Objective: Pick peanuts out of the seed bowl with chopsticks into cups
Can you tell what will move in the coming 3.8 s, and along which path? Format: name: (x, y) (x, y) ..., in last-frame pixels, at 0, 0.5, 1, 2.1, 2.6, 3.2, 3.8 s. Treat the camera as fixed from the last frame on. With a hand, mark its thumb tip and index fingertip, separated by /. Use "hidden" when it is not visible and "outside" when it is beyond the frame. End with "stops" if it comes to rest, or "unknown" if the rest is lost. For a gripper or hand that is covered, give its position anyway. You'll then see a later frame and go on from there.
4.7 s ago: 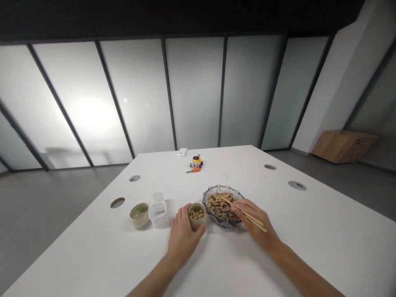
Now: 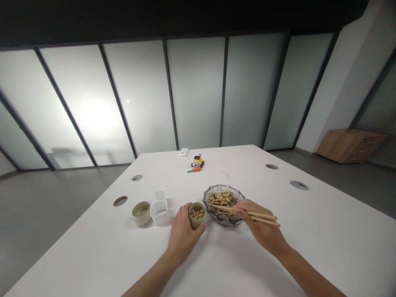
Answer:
pair of wooden chopsticks: (245, 214) (250, 200) (249, 202) (263, 210) (245, 213) (263, 207) (244, 211)
right hand: (237, 209)/(233, 213) (257, 191)/(251, 197) (262, 193)/(254, 198) (250, 202)/(243, 204) (235, 211)/(232, 212) (250, 199)/(245, 203) (236, 207)/(230, 208)

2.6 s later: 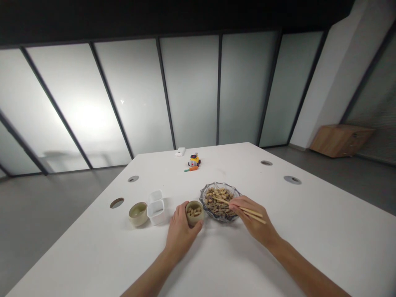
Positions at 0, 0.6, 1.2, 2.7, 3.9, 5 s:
pair of wooden chopsticks: (241, 209) (257, 202) (240, 207) (240, 211) (241, 210) (242, 208)
right hand: (231, 208)/(228, 208) (245, 195)/(240, 199) (232, 204)/(227, 205) (232, 208)/(228, 209) (232, 207)/(227, 208) (233, 204)/(230, 206)

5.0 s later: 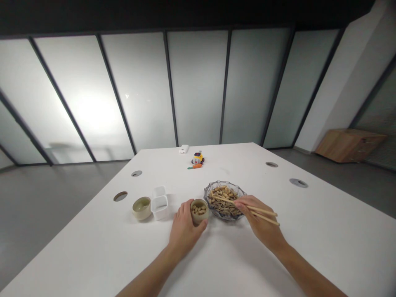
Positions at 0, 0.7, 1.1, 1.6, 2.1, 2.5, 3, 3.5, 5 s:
pair of wooden chopsticks: (247, 208) (245, 212) (241, 215) (253, 205) (252, 199) (246, 206) (267, 202) (265, 198) (255, 205)
right hand: (238, 203)/(234, 205) (234, 209)/(232, 213) (233, 214)/(229, 215) (242, 198)/(238, 201) (264, 191)/(255, 195) (247, 199)/(240, 203) (262, 191)/(255, 197) (257, 187)/(251, 193) (246, 199)/(241, 201)

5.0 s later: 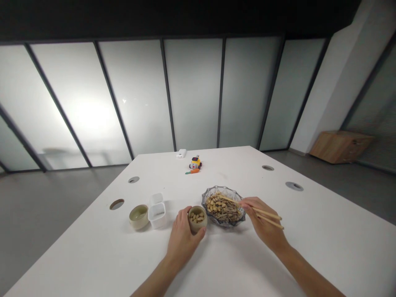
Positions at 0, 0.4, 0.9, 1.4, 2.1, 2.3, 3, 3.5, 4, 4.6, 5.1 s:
pair of wooden chopsticks: (252, 210) (243, 216) (246, 210) (244, 214) (244, 203) (242, 207) (261, 206) (253, 208) (262, 200) (252, 205) (253, 211)
right hand: (244, 204)/(239, 206) (234, 214)/(230, 215) (240, 206)/(236, 208) (237, 211)/(232, 213) (253, 195)/(249, 200) (253, 197)/(249, 202) (254, 196)/(250, 204) (246, 199)/(242, 210) (261, 189)/(255, 197) (259, 193)/(255, 199) (247, 201)/(241, 210)

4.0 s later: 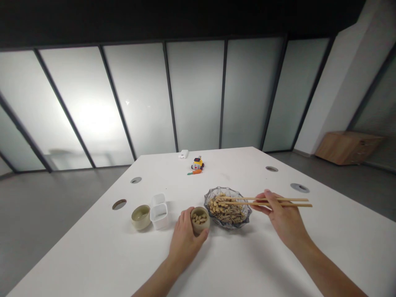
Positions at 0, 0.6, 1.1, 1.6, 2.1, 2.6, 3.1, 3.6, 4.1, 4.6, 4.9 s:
pair of wooden chopsticks: (266, 201) (256, 207) (257, 213) (248, 222) (255, 212) (246, 221) (247, 224) (248, 219) (253, 206) (247, 208) (250, 213)
right hand: (265, 191)/(259, 198) (263, 194)/(259, 201) (251, 203)/(245, 212) (238, 216)/(233, 222) (247, 203)/(241, 208) (238, 215)/(234, 222) (237, 219)/(232, 223) (239, 213)/(235, 219) (255, 196)/(251, 202) (255, 197)/(253, 202) (253, 204)/(246, 209)

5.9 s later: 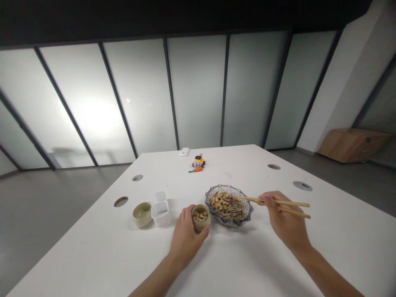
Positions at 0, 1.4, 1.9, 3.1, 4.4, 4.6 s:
pair of wooden chopsticks: (273, 204) (264, 205) (259, 207) (250, 211) (252, 209) (258, 207)
right hand: (265, 194)/(259, 201) (251, 198)/(245, 198) (248, 200)/(244, 203) (242, 207)/(237, 209) (246, 205)/(240, 207) (250, 200)/(244, 203)

